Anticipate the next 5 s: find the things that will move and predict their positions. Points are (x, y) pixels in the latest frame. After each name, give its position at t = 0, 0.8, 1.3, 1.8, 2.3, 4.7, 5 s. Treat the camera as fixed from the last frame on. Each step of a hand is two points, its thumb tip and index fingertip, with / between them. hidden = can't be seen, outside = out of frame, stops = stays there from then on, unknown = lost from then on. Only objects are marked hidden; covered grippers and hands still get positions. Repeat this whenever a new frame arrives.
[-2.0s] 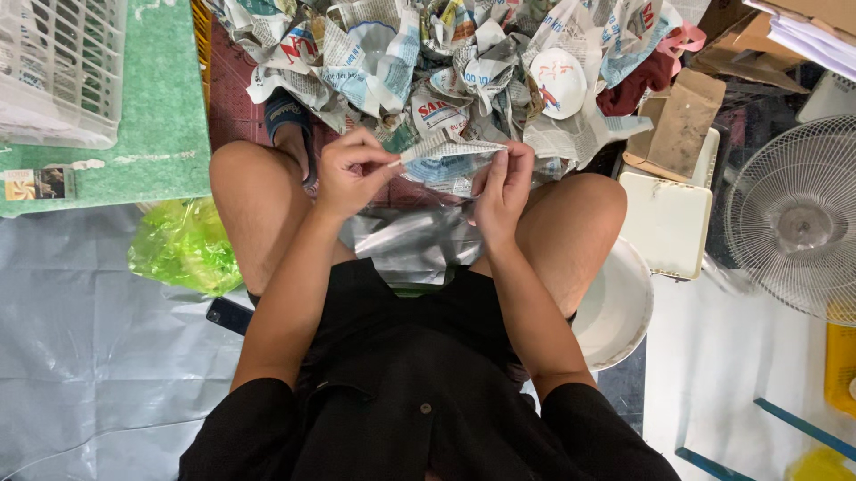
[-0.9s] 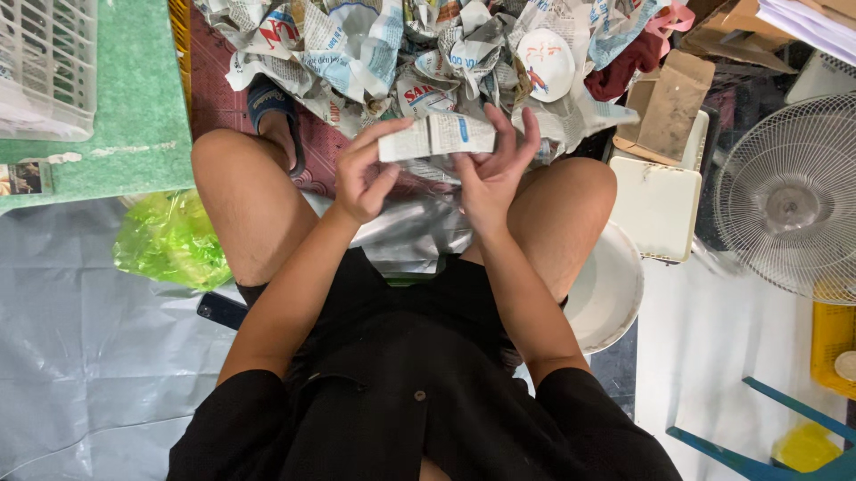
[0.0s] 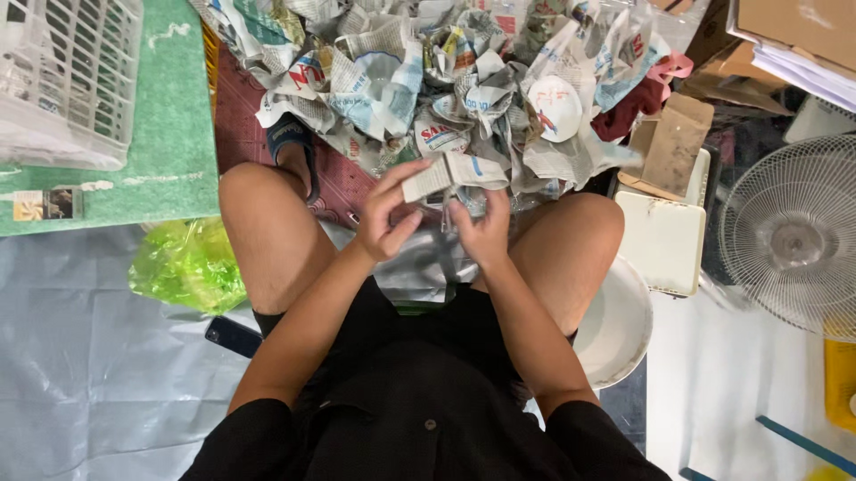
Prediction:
newspaper sheet: (452, 176) (420, 161) (461, 167) (414, 195) (304, 232) (318, 224) (325, 222)
left hand: (416, 217)/(430, 177) (373, 172)/(372, 151) (412, 196)/(417, 174) (327, 139)/(331, 119) (219, 217)/(202, 188) (357, 183)/(345, 178) (351, 179)/(340, 174)
right hand: (453, 201)/(469, 170) (474, 186)/(481, 183) (491, 182)/(492, 170) (518, 166)/(517, 166) (312, 253)/(308, 204) unknown

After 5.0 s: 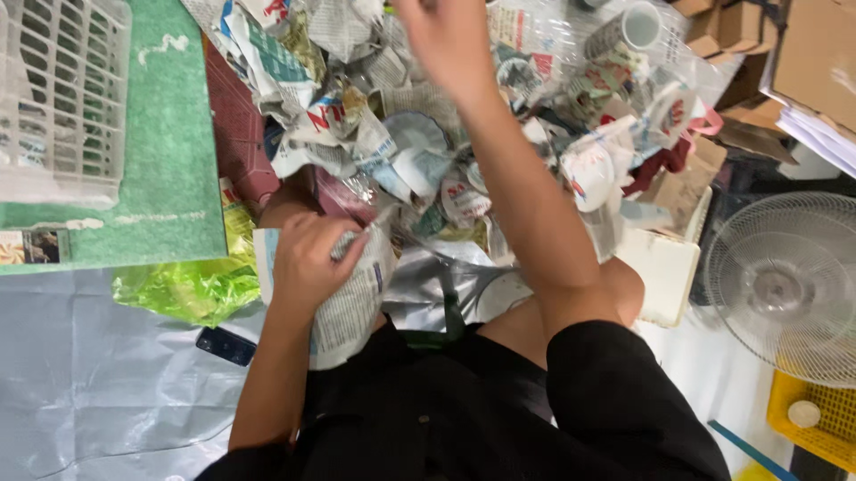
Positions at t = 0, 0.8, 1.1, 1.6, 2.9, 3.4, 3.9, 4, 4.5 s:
newspaper sheet: (334, 291) (309, 299) (316, 289) (305, 288) (334, 250) (297, 287) (283, 315) (284, 311) (289, 281)
small white ceramic cup: hidden (313, 304) (307, 299) (321, 290) (304, 286) (291, 285) (284, 285) (281, 290) hidden
left hand: (363, 240)/(352, 236) (280, 257)/(268, 239) (291, 254)/(279, 234) (262, 259)/(251, 248) (329, 321)/(322, 311) (307, 326)/(304, 319) (265, 339)/(243, 336) (272, 337)/(247, 331) (286, 313)/(277, 313)
right hand: (401, 24)/(414, 31) (339, 332)/(330, 326) (334, 326)/(325, 323) (338, 322)/(333, 316) (394, 245)/(392, 224) (334, 344)/(304, 311) (347, 335)/(304, 299) (346, 331)/(303, 300) (345, 320)/(320, 294)

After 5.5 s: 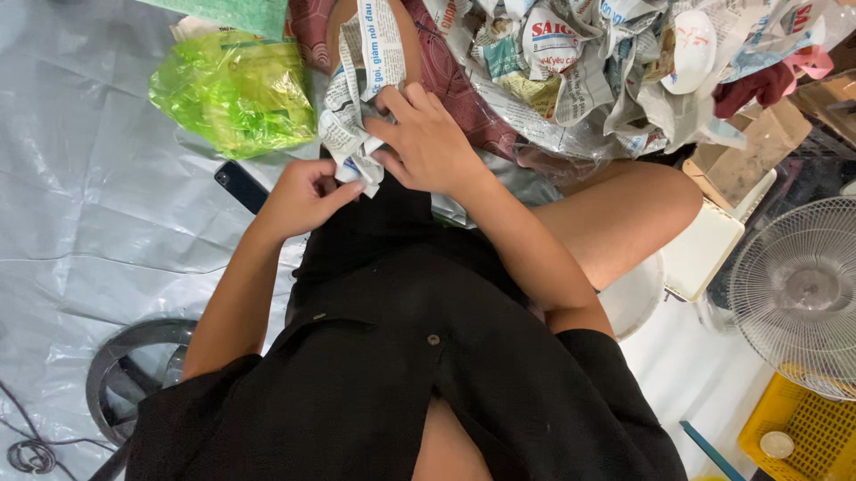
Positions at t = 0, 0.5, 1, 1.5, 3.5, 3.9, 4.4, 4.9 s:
newspaper sheet: (358, 100) (368, 92) (368, 87) (370, 97) outside stops
left hand: (355, 190)/(339, 190) (367, 159)/(374, 132) (374, 169)/(376, 134) (369, 151)/(370, 141) (572, 115)/(602, 81) (556, 122)/(593, 93) outside outside
right hand: (381, 158)/(370, 129) (384, 155)/(375, 119) (398, 80)/(411, 25) (379, 87)/(369, 64) unknown

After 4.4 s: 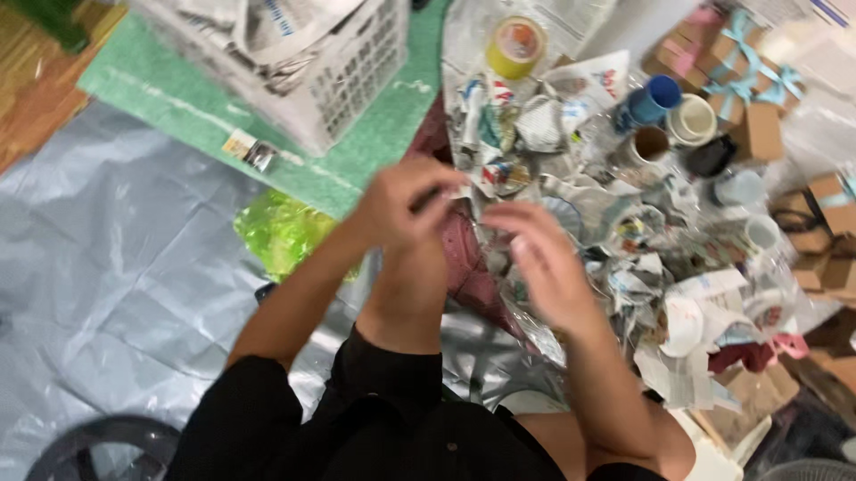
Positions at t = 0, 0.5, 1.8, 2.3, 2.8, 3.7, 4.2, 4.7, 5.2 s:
newspaper sheet: hidden hidden hidden (526, 293) (560, 326) (579, 325) (570, 296) (567, 306) (587, 288)
left hand: (451, 195)/(462, 180) (315, 46)/(322, 34) unknown
right hand: (516, 241)/(488, 224) (404, 242)/(379, 232) (385, 286)/(371, 275) (518, 306)/(541, 260) (572, 336)/(586, 336) (605, 345)/(611, 349) (568, 339)/(637, 322) (575, 334)/(596, 326) (627, 334)/(620, 331)

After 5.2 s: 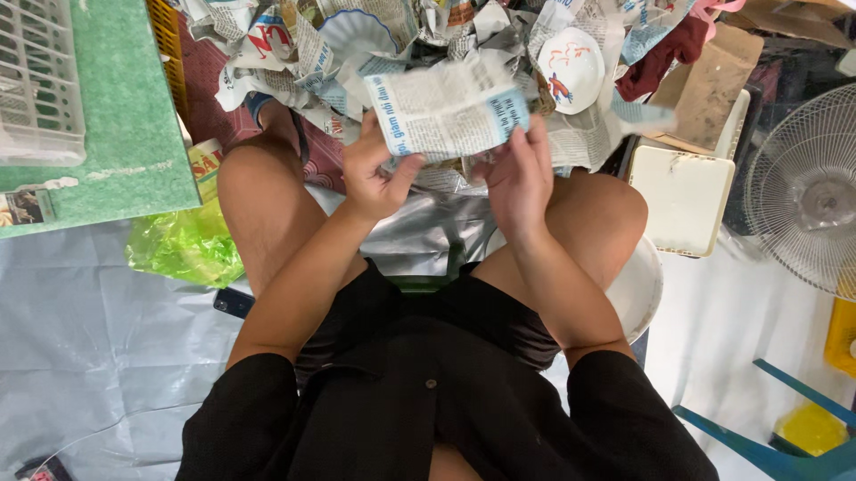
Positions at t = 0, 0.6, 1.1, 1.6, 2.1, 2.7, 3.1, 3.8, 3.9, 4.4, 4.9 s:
newspaper sheet: (445, 111) (451, 156) (479, 167) (494, 129) (360, 208) (260, 239) (255, 227) (295, 214) (288, 214) (266, 201) (278, 204)
left hand: (423, 152)/(421, 139) (449, 199)/(471, 167) (432, 182)/(438, 155) (418, 141)/(408, 127) (224, 183)/(214, 184) (328, 248)/(291, 196) (322, 237)/(295, 186) (348, 224)/(333, 179) (355, 223)/(341, 177) (354, 209)/(345, 171) (353, 208)/(349, 178)
right hand: (518, 130)/(514, 129) (472, 174)/(475, 108) (561, 108)/(495, 93) (581, 118)/(558, 99) (451, 148)/(446, 143) (349, 186)/(356, 151) (320, 217)/(299, 176) (342, 19)/outside outside outside outside

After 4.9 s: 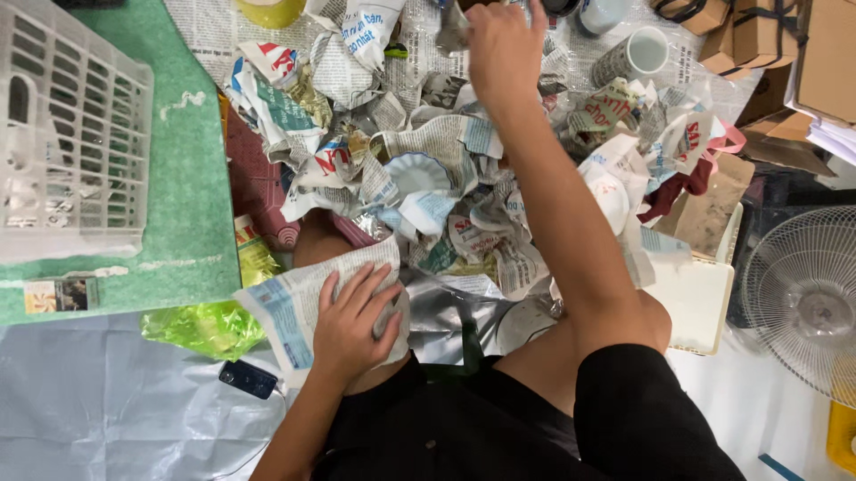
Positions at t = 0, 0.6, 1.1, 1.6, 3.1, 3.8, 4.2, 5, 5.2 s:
newspaper sheet: (325, 310) (298, 301) (317, 286) (324, 277) (325, 332) (330, 324) (331, 320) (341, 331) (338, 341)
tall brown patterned ceramic cup: (459, 27) (318, 286) (286, 323) (263, 317) (306, 291) (310, 295) hidden hidden hidden
left hand: (396, 315)/(396, 287) (362, 344)/(367, 335) (272, 319)/(272, 292) (301, 323)/(287, 298) (288, 301)/(268, 267) (303, 303)/(286, 251) (306, 320)/(292, 263) (331, 347)/(320, 324) (332, 347)/(310, 329)
right hand: (469, 32)/(472, 26) (342, 274)/(339, 263) (289, 314)/(289, 301) (257, 303)/(249, 277) (326, 300)/(285, 265) (329, 299)/(302, 284) (344, 328)/(311, 304) (368, 329)/(320, 298) (367, 328)/(319, 313)

